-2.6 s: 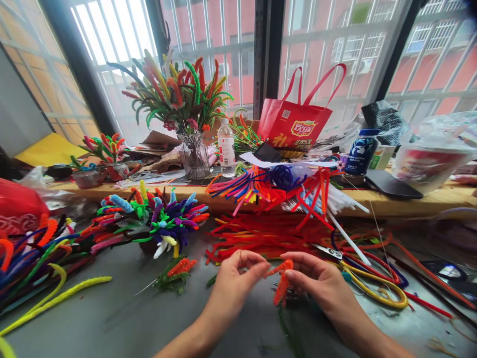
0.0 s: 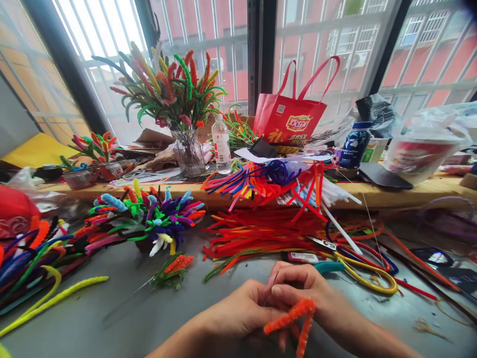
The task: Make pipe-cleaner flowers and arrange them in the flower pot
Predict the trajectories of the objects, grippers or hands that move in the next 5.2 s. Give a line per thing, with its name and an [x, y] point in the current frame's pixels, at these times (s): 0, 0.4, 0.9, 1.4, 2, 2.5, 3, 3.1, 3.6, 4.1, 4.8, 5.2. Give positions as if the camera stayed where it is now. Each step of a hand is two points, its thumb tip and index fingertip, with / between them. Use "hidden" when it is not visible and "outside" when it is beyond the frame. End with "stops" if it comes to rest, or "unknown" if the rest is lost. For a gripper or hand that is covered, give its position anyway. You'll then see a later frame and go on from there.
orange pipe cleaner: [300, 313] [271, 261] [251, 245] [254, 252] [256, 253] [261, 251] [266, 251] [263, 245] [286, 273] [288, 272] [280, 260] [287, 266]
thin metal wire stem: hidden [324, 235] [268, 279] [268, 277] [268, 277] [270, 277] [270, 275] [270, 275] [270, 273] [256, 316] hidden hidden
left hand: [297, 317]/[294, 338] [273, 268]/[277, 276] [254, 251]/[257, 249] [263, 258]/[264, 261] [264, 260]/[265, 267] [274, 270]/[273, 269] [273, 271]/[273, 271] [269, 267]/[268, 265] [283, 291]/[274, 273] [280, 290]/[273, 282] [279, 279]/[268, 274] [283, 293]/[276, 286]
right hand: [270, 288]/[272, 303] [320, 223]/[321, 233] [267, 287]/[273, 305] [265, 276]/[271, 298] [267, 273]/[269, 294] [264, 274]/[265, 293] [265, 276]/[260, 293] [269, 268]/[268, 287] [270, 271]/[277, 283] [274, 270]/[279, 281] [275, 277]/[267, 272] [275, 287]/[273, 290]

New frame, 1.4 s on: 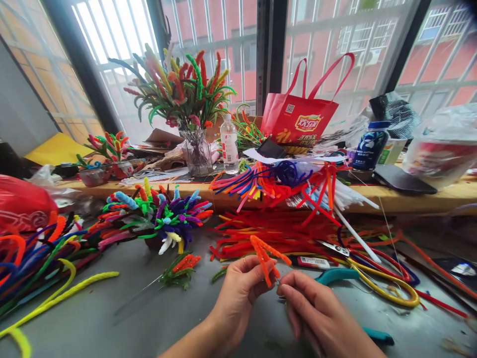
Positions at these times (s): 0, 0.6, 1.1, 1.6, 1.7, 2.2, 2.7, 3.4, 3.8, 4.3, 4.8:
orange pipe cleaner: [265, 255] [266, 256] [272, 254] [277, 254] [273, 248] [298, 278] [300, 277] [291, 264] [299, 272] [299, 264] [287, 250]
thin metal wire stem: [279, 281] [279, 282] [280, 281] [280, 280] [280, 280] [281, 278] [267, 322] hidden hidden [279, 306] hidden
left hand: [274, 262]/[274, 264] [275, 264]/[275, 271] [285, 275]/[284, 273] [284, 275]/[284, 275] [280, 271]/[279, 270] [295, 298]/[284, 278] [292, 296]/[284, 287] [291, 285]/[278, 279] [296, 300]/[287, 292] [294, 287]/[296, 305] [287, 278]/[277, 285]
right hand: [276, 280]/[281, 303] [278, 278]/[280, 300] [274, 278]/[274, 298] [276, 281]/[270, 298] [280, 272]/[279, 292] [281, 276]/[288, 288] [286, 275]/[291, 287] [287, 282]/[277, 277] [287, 293]/[284, 296] [286, 281]/[290, 298] [273, 267]/[274, 279]

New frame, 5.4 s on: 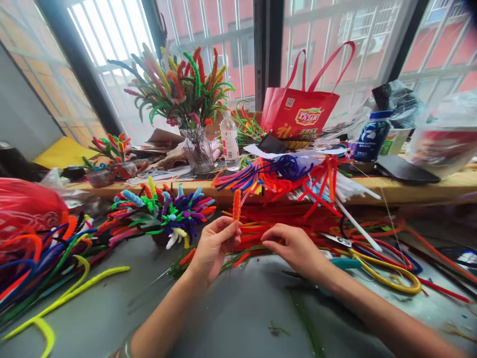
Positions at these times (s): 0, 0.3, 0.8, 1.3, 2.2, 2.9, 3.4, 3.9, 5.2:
orange pipe cleaner: [237, 206] [232, 204] [231, 204] [267, 228] [275, 232] [308, 283] [282, 240] [318, 296] [283, 235]
thin metal wire stem: hidden hidden hidden [249, 282] hidden [227, 280] hidden hidden hidden
green pipe cleaner: [230, 262] [225, 265] [203, 296] [265, 243] [263, 247] [285, 271] [262, 256] [285, 292] [260, 247]
left hand: [241, 224]/[237, 225] [237, 222]/[234, 223] [235, 221]/[233, 221] [268, 243]/[268, 250] [274, 251]/[272, 260] [284, 285]/[293, 298] [266, 255]/[271, 268] [288, 290]/[290, 306] [266, 248]/[266, 239]
right hand: [264, 241]/[260, 244] [237, 258]/[237, 261] [234, 283]/[225, 289] [283, 246]/[279, 252] [279, 249]/[277, 258] [287, 264]/[289, 272] [280, 267]/[277, 281] [285, 282]/[293, 293] [277, 261]/[276, 273]

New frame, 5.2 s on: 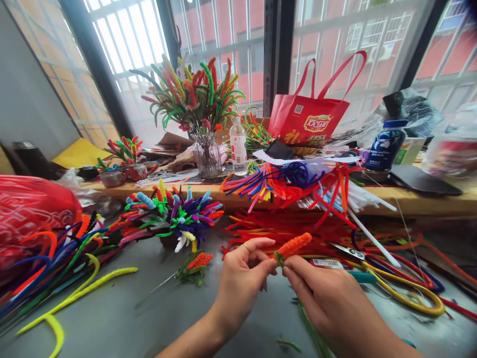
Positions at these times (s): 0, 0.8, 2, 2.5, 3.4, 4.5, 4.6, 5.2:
orange pipe cleaner: [294, 245] [294, 249] [336, 322] [299, 252] [305, 260] [301, 256] [304, 263] [304, 246]
thin metal wire stem: hidden hidden [237, 288] hidden hidden hidden hidden [307, 307]
green pipe cleaner: [279, 259] [278, 265] [302, 302] [284, 272] [284, 274] [284, 273] [286, 279] [300, 268]
left hand: [278, 258]/[277, 247] [277, 261]/[279, 270] [299, 309]/[304, 330] [281, 267]/[280, 284] [283, 271]/[282, 286] [289, 271]/[282, 281] [292, 277]/[285, 288] [307, 272]/[300, 283]
right hand: [289, 271]/[287, 284] [284, 275]/[281, 287] [302, 285]/[309, 301] [298, 288]/[298, 308] [300, 295]/[294, 307] [301, 296]/[294, 303] [298, 287]/[297, 303] [307, 275]/[298, 270]

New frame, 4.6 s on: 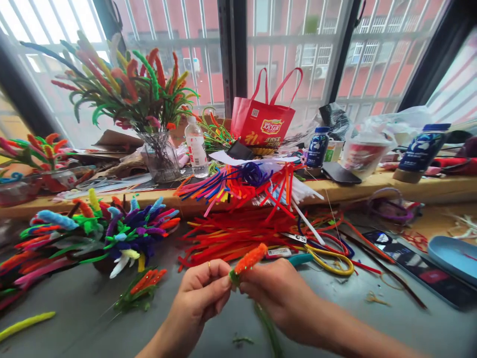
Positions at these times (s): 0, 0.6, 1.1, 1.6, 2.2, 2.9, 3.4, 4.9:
orange pipe cleaner: [250, 259] [252, 242] [253, 244] [241, 250] [241, 247] [249, 238] [230, 227] [248, 240]
thin metal wire stem: hidden [252, 300] [254, 308] [272, 333] [256, 286] [256, 290] [238, 291] [254, 323]
green pipe cleaner: [234, 277] [248, 264] [251, 272] [254, 282] [253, 271] [252, 260] [245, 254] [264, 275]
short green pipe cleaner piece: hidden hidden hidden hidden [266, 329] [266, 329] [262, 307] [261, 242]
left hand: [236, 275]/[233, 287] [252, 266]/[249, 278] [267, 259]/[254, 260] [256, 264]/[254, 277] [260, 262]/[250, 268] [255, 262]/[249, 257] [234, 244]/[229, 244] [252, 263]/[251, 258]
right hand: [244, 283]/[245, 298] [253, 268]/[246, 266] [253, 274]/[248, 284] [257, 281]/[260, 300] [259, 270]/[262, 282] [248, 267]/[255, 279] [267, 315]/[275, 320] [254, 254]/[266, 260]

